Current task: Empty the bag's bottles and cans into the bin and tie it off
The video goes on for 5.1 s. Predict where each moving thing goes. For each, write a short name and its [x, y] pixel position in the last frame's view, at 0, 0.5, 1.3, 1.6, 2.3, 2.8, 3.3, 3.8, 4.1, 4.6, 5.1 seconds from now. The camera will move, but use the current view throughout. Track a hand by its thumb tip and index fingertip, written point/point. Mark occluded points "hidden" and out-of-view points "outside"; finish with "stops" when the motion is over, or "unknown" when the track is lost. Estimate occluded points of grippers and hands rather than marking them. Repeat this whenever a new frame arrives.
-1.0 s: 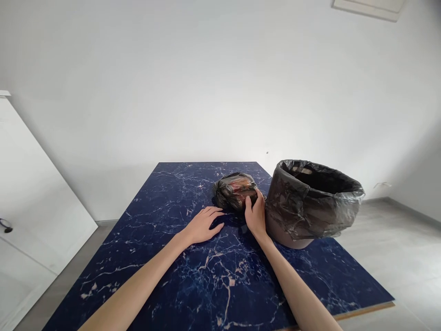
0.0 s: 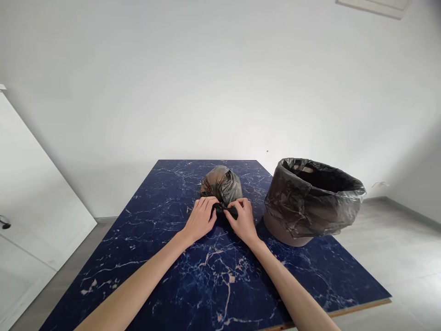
black plastic bag: [221, 190] [218, 192] [217, 193] [219, 192] [218, 194] [217, 194] [214, 197] [214, 197] [215, 199] [218, 196] [210, 196]
left hand: [214, 210]/[220, 204] [210, 213]/[213, 203] [196, 198]/[193, 195] [203, 202]/[200, 197] [200, 197]/[194, 194] [192, 193]/[194, 196] [187, 188]/[191, 201] [184, 190]/[186, 208] [194, 195]/[196, 203] [209, 210]/[198, 187] [173, 206]/[170, 191]
right hand: [227, 210]/[228, 209] [226, 214]/[230, 209] [231, 205]/[236, 201] [232, 207]/[233, 206] [209, 230]/[207, 208] [215, 219]/[215, 221] [214, 224]/[215, 225] [211, 230]/[211, 230] [207, 238]/[207, 240] [214, 224]/[228, 238] [223, 215]/[230, 224]

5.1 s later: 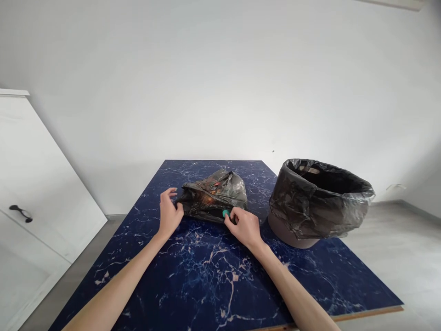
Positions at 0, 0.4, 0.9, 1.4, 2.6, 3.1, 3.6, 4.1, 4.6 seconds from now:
black plastic bag: [215, 195] [212, 195] [210, 196] [208, 196] [214, 196] [212, 196] [210, 197] [211, 204] [207, 203]
left hand: [180, 203]/[177, 190] [203, 213]/[205, 213] [207, 216]/[210, 213] [211, 223]/[215, 224] [210, 225]/[205, 228] [210, 218]/[212, 212] [202, 214]/[204, 217] [212, 227]/[213, 206] [217, 233]/[212, 201]
right hand: [228, 214]/[234, 223] [233, 210]/[239, 211] [231, 211]/[236, 217] [223, 229]/[225, 224] [231, 219]/[235, 211] [228, 217]/[231, 212] [225, 233]/[225, 223] [243, 203]/[245, 200] [226, 212]/[228, 208]

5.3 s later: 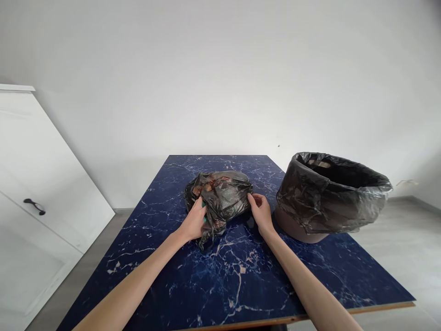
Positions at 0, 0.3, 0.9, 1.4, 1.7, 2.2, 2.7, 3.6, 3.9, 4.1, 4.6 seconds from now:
clear bottle with teal cap: hidden hidden [219, 202] [216, 204] [194, 197] [155, 192] [152, 183] [161, 173] [161, 173] [161, 173] [162, 167]
left hand: [216, 226]/[217, 204] [207, 222]/[209, 205] [195, 212]/[192, 208] [199, 209]/[197, 202] [172, 183]/[173, 182] [143, 171]/[133, 166] [165, 183]/[138, 175] [187, 192]/[176, 206] [166, 184]/[142, 181] [171, 189]/[146, 182] [173, 175]/[162, 174]
right hand: [249, 194]/[251, 196] [252, 194]/[253, 202] [264, 194]/[263, 198] [263, 195]/[263, 199] [263, 194]/[263, 199] [261, 195]/[261, 199] [260, 195]/[261, 199] stops

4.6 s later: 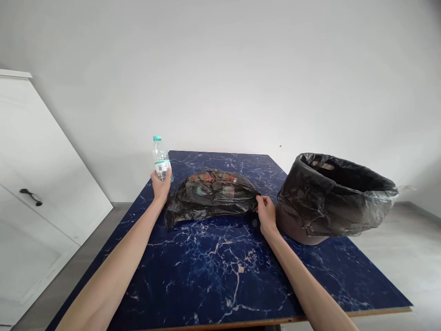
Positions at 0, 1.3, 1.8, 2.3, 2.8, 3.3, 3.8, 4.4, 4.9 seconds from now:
clear bottle with teal cap: [162, 162] hidden [148, 178] [151, 176] [148, 174] [145, 179] stops

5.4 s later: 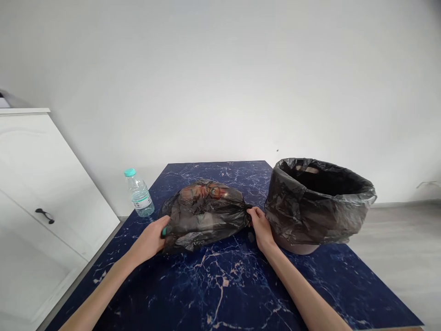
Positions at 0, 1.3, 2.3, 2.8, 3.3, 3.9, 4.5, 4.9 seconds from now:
black plastic bag: [205, 215] [198, 220] [202, 223] [206, 229] [205, 234] [200, 241] [199, 242] [203, 241]
clear bottle with teal cap: [196, 224] [121, 213] stops
orange soda can: hidden hidden [191, 201] [191, 201] [160, 219] [106, 252] stops
left hand: [177, 232]/[180, 223] [128, 206]/[110, 200] [163, 249]/[183, 248] [198, 240]/[201, 220] [194, 218]/[194, 211] [112, 254]/[98, 239] [118, 244]/[91, 222] [170, 263]/[186, 254]

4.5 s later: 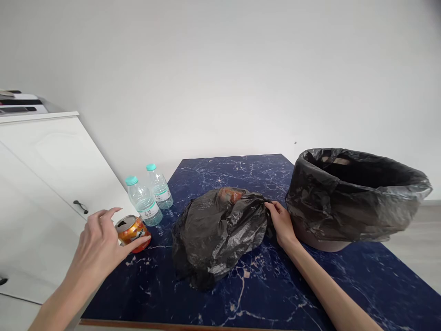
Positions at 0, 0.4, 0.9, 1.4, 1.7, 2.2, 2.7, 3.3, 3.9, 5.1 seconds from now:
black plastic bag: [217, 232] [222, 230] [223, 228] [221, 231] [221, 236] [219, 238] [218, 239] [233, 264] [229, 265] [230, 274]
orange soda can: [229, 196] [229, 196] [220, 205] [208, 216] [164, 218] [166, 217] [170, 212] stops
left hand: [145, 230]/[120, 209] [192, 249]/[206, 242] unknown
right hand: [265, 202]/[266, 209] [265, 202]/[266, 208] [265, 200]/[266, 208] [274, 200]/[268, 201] [275, 199]/[271, 198] [270, 200]/[270, 204] [266, 201]/[267, 203] [305, 268]/[303, 243] [261, 278]/[259, 244] [304, 324]/[281, 290]

